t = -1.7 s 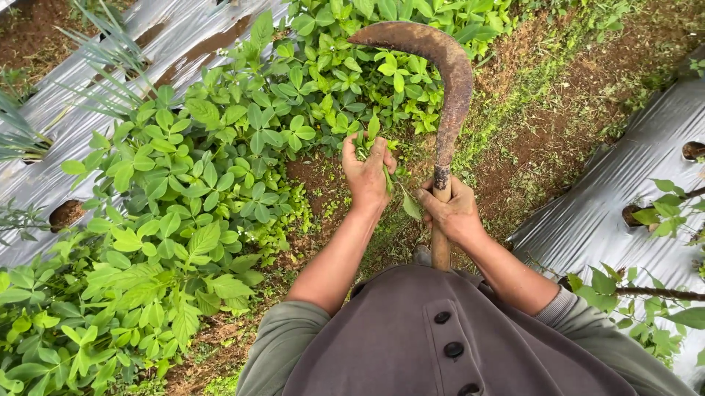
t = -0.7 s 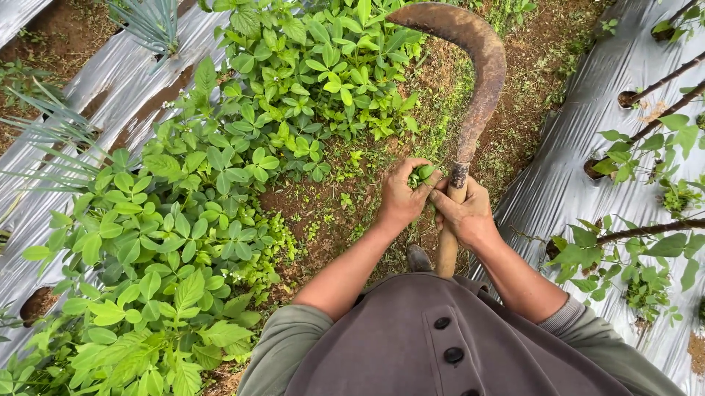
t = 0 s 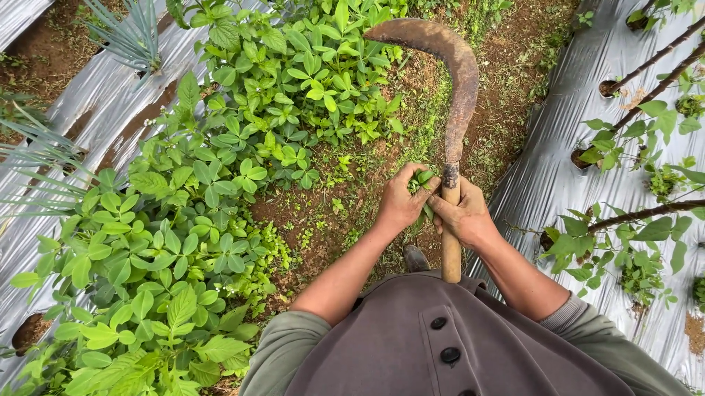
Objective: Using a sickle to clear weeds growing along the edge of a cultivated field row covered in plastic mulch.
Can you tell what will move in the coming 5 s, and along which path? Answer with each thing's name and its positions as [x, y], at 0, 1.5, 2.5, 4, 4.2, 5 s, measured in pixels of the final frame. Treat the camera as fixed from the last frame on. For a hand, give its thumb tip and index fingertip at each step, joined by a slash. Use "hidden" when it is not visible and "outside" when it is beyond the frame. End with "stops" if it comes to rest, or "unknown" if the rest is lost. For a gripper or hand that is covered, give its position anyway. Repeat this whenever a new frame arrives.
rusty sickle with wooden handle: [458, 121] [483, 133] [475, 136] [495, 155] [485, 157] [444, 144]
bunch of leafy green weeds: [422, 181] [428, 179] [429, 184] [444, 177] [442, 179] [358, 208]
left hand: [437, 180]/[428, 176] [450, 178]/[437, 169] [454, 181]/[445, 176] [450, 169]/[446, 161] [448, 171]/[444, 162] [367, 206]/[371, 206]
right hand: [427, 197]/[434, 193] [439, 207]/[441, 200] [440, 209]/[443, 206] [450, 217]/[460, 211] [444, 217]/[455, 213] [423, 201]/[430, 199]

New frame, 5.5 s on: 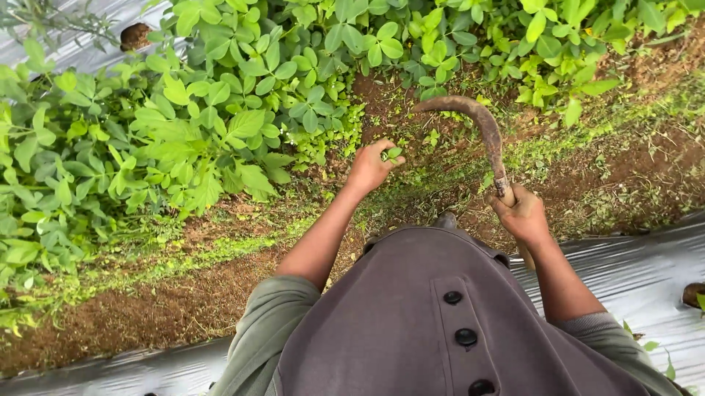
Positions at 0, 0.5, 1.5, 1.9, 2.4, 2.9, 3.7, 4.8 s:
rusty sickle with wooden handle: [493, 148] [436, 139] [413, 161] [408, 148] [379, 154] [391, 161] [409, 167] [360, 159]
bunch of leafy green weeds: [391, 154] [370, 161] [333, 171] [337, 161] [342, 150] [347, 138] [338, 154] [303, 154]
left hand: [404, 167]/[397, 157] [364, 172]/[371, 157] [337, 175]/[350, 170] [342, 153]/[354, 137] [339, 146]/[357, 123] [344, 145]/[345, 135] [339, 158]/[335, 155] [318, 167]/[326, 142]
right hand: [490, 201]/[501, 204] [448, 182]/[455, 181] [417, 202]/[420, 206] [410, 188]/[411, 190] [389, 187]/[387, 187] [400, 196]/[400, 196] [423, 205]/[422, 204] [379, 194]/[378, 190]

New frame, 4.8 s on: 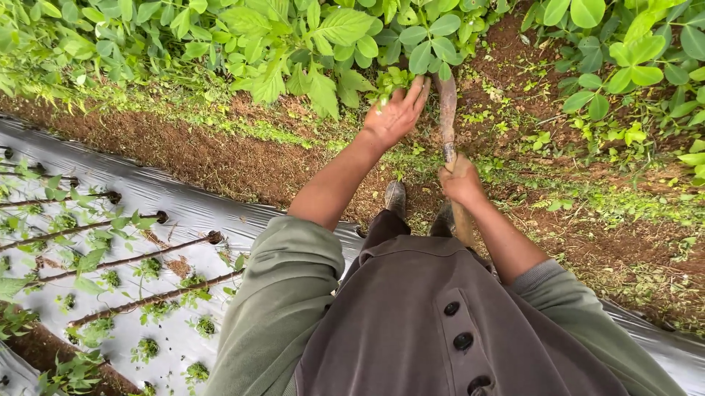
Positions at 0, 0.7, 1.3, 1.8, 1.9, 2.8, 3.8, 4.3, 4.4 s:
rusty sickle with wooden handle: [447, 123] [462, 141] [448, 127] [451, 122] [448, 121] [467, 136] [469, 145] [474, 151] [488, 162]
bunch of leafy green weeds: [392, 90] [392, 96] [395, 106] [397, 107] [397, 107] [402, 107] [428, 108] [433, 110] [426, 113]
left hand: [401, 113]/[425, 90] [398, 108]/[397, 100] [391, 118]/[398, 105] [390, 111]/[415, 94] [390, 108]/[415, 95] [395, 113]/[400, 105] [437, 108]/[423, 106] [425, 110]/[425, 110] [421, 116]/[421, 114]
right hand: [445, 171]/[446, 166] [452, 187]/[459, 180] [447, 177]/[449, 172] [447, 176]/[445, 169] [449, 177]/[447, 168] [467, 188]/[468, 183] [463, 194]/[462, 191] [471, 201]/[470, 197] [480, 209]/[479, 205]

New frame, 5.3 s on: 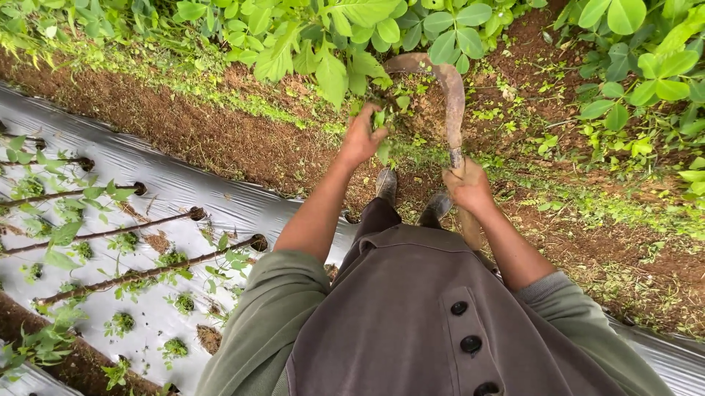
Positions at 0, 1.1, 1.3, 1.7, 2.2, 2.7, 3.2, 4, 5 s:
rusty sickle with wooden handle: [454, 123] [684, 260] [660, 294] [619, 330] [594, 347] [635, 316] [702, 250] [692, 220] [550, 117]
bunch of leafy green weeds: [381, 121] [570, 250] [557, 268] [535, 294] [517, 300] [533, 271] [586, 209] [622, 120] [488, 166]
left hand: [386, 135]/[383, 114] [586, 276]/[640, 261] [571, 293]/[626, 294] [538, 316]/[581, 322] [526, 294]/[542, 282] [541, 279]/[538, 249] [599, 235]/[602, 212] [647, 140]/[655, 118] [491, 204]/[490, 145]
right hand: [445, 176]/[449, 173] [553, 255]/[591, 251] [541, 272]/[572, 273] [518, 295]/[540, 301] [515, 307]/[526, 321] [523, 277]/[538, 290] [568, 232]/[588, 246] [558, 219]/[568, 226] [500, 171]/[506, 167]

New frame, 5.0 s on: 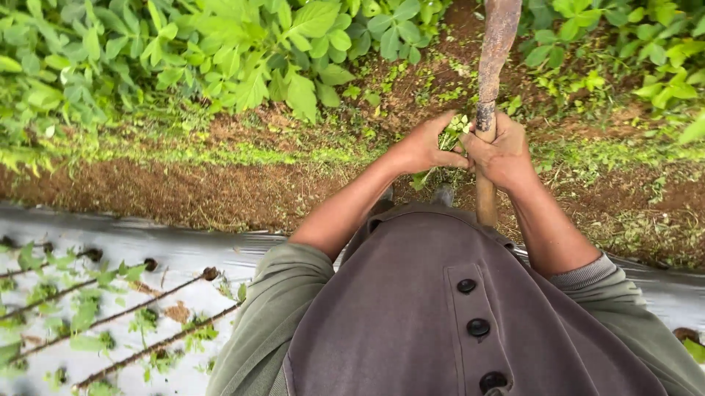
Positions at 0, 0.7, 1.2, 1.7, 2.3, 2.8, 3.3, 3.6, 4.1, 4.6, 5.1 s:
rusty sickle with wooden handle: [489, 77] [411, 102] [366, 113] [379, 107] [371, 107] [401, 118] [433, 116] [425, 104] [429, 97] [421, 87] [424, 86]
bunch of leafy green weeds: [453, 134] [348, 122] [275, 99] [303, 117] [282, 128] [270, 139] [321, 172] [330, 151] [375, 159] [390, 159] [393, 156]
left hand: [465, 165]/[450, 118] [348, 132]/[354, 124] [299, 87]/[303, 71] [299, 127]/[301, 84] [300, 112]/[308, 81] [293, 124]/[300, 96] [354, 161]/[363, 151] [368, 135]/[379, 123] [367, 158]/[381, 138] [374, 177]/[386, 142] [378, 171]/[390, 133]
right hand: [464, 135]/[468, 130] [422, 141]/[424, 140] [383, 148]/[388, 140] [385, 143]/[390, 143] [381, 143]/[382, 140] [416, 157]/[418, 157] [441, 161]/[439, 161] [438, 154]/[434, 155] [426, 149]/[428, 146] [416, 132]/[416, 127] [412, 132]/[411, 128]

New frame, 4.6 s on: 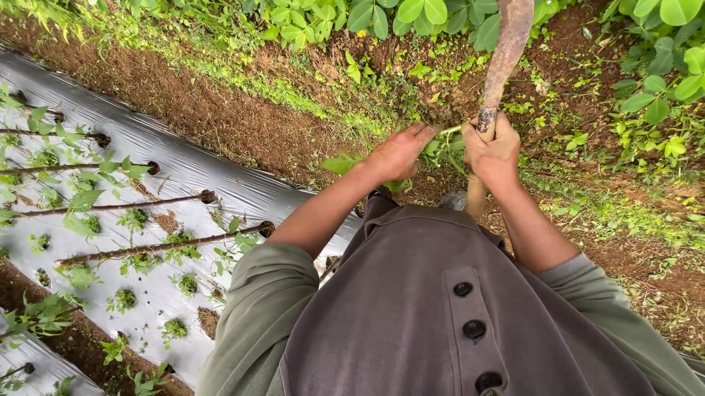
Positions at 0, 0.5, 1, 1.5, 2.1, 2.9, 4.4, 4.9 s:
rusty sickle with wooden handle: [495, 86] [499, 85] [494, 78] [449, 89] [469, 73] [477, 81] [429, 103] [436, 109]
bunch of leafy green weeds: [432, 148] [437, 147] [424, 136] [407, 95] [435, 150] [428, 137] [328, 89] [325, 93]
left hand: [409, 161]/[435, 129] [416, 157]/[444, 122] [423, 118]/[431, 78] [398, 53]/[371, 35] [438, 121]/[445, 105] [450, 145]/[441, 104] [342, 83]/[354, 67] [346, 81]/[355, 74]
right hand: [470, 131]/[471, 125] [465, 129]/[466, 124] [452, 119]/[461, 115] [414, 149]/[436, 145] [435, 134]/[444, 124] [429, 122]/[442, 117] [428, 145]/[430, 145] [441, 155]/[441, 152]

